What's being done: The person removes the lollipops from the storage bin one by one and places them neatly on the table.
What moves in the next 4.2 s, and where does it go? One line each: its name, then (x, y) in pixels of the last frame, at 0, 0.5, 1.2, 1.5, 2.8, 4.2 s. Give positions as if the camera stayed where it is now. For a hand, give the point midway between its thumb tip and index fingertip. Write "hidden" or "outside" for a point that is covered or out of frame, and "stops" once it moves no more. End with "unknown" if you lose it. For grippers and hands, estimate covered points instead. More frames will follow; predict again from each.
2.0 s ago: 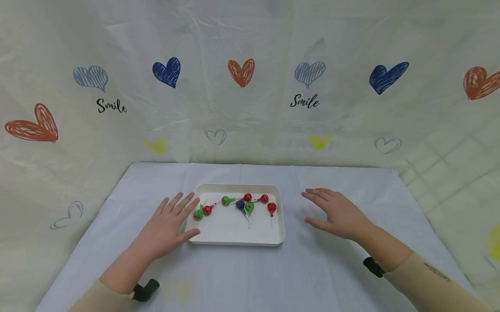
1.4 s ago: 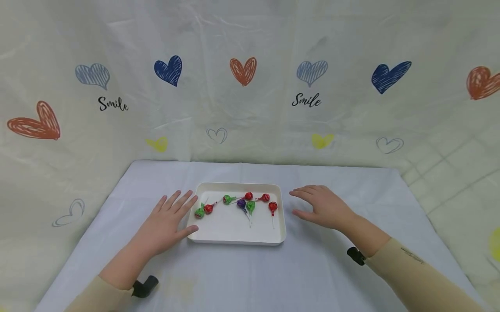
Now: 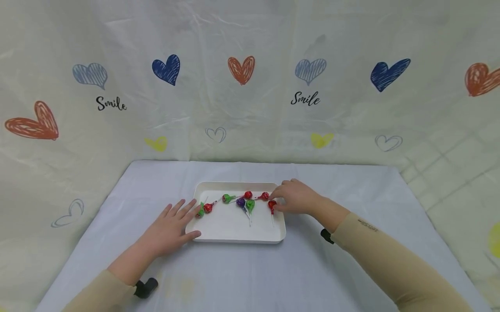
red lollipop: (272, 205) (272, 205) (270, 202) (272, 199) (297, 208) (290, 214)
right hand: (279, 206) (277, 208) (276, 205) (277, 200) (303, 208) (296, 214)

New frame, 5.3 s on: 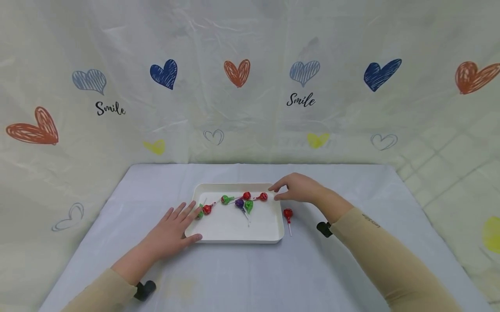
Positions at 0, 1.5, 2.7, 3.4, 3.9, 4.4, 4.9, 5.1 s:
red lollipop: (263, 197) (264, 192) (284, 189) (308, 206) (306, 217) stops
right hand: (280, 197) (267, 197) (291, 192) (315, 208) (313, 219) stops

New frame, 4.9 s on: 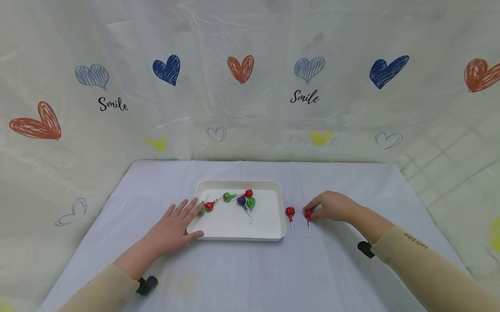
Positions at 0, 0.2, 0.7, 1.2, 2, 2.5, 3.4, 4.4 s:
right hand: (314, 216) (313, 215) (308, 212) (306, 212) (306, 206) (297, 200) (263, 196) (256, 205)

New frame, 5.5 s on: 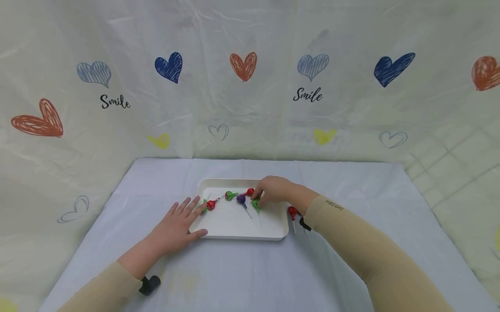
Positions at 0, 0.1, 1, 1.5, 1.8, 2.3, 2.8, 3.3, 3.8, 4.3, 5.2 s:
green lollipop: (256, 205) (256, 203) (275, 194) (308, 202) (313, 207) (312, 212) stops
right hand: (261, 205) (262, 203) (281, 195) (315, 201) (319, 206) (319, 211) (318, 211) (318, 206) (313, 201) (289, 193) (249, 198)

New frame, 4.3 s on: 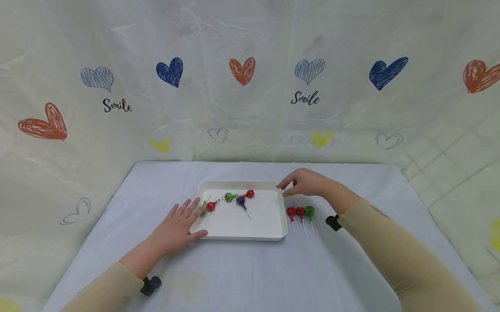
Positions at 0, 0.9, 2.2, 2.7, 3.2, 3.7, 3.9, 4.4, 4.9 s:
purple lollipop: (241, 201) (241, 200) (245, 206) (248, 208) (251, 205) (260, 199) (268, 196) (305, 199) (323, 209)
right hand: (287, 194) (248, 199) (250, 208) (253, 211) (255, 207) (265, 200) (275, 197) (311, 199) (328, 209)

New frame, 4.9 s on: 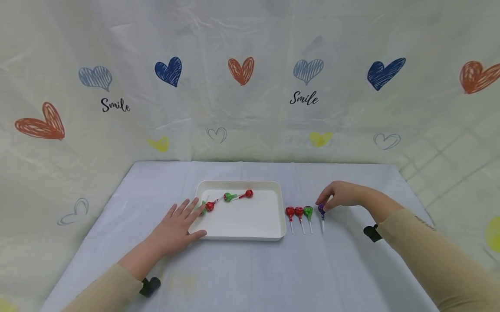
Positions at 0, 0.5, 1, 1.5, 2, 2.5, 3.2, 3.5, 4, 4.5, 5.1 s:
red lollipop: (248, 193) (248, 193) (248, 193) (248, 193) (248, 193) (248, 193) (248, 193) (248, 193) (248, 191) (252, 194) (259, 205)
right hand: (327, 209) (323, 211) (321, 210) (322, 205) (317, 199) (297, 194) (260, 192) (256, 194) (253, 195) (258, 199) (264, 205)

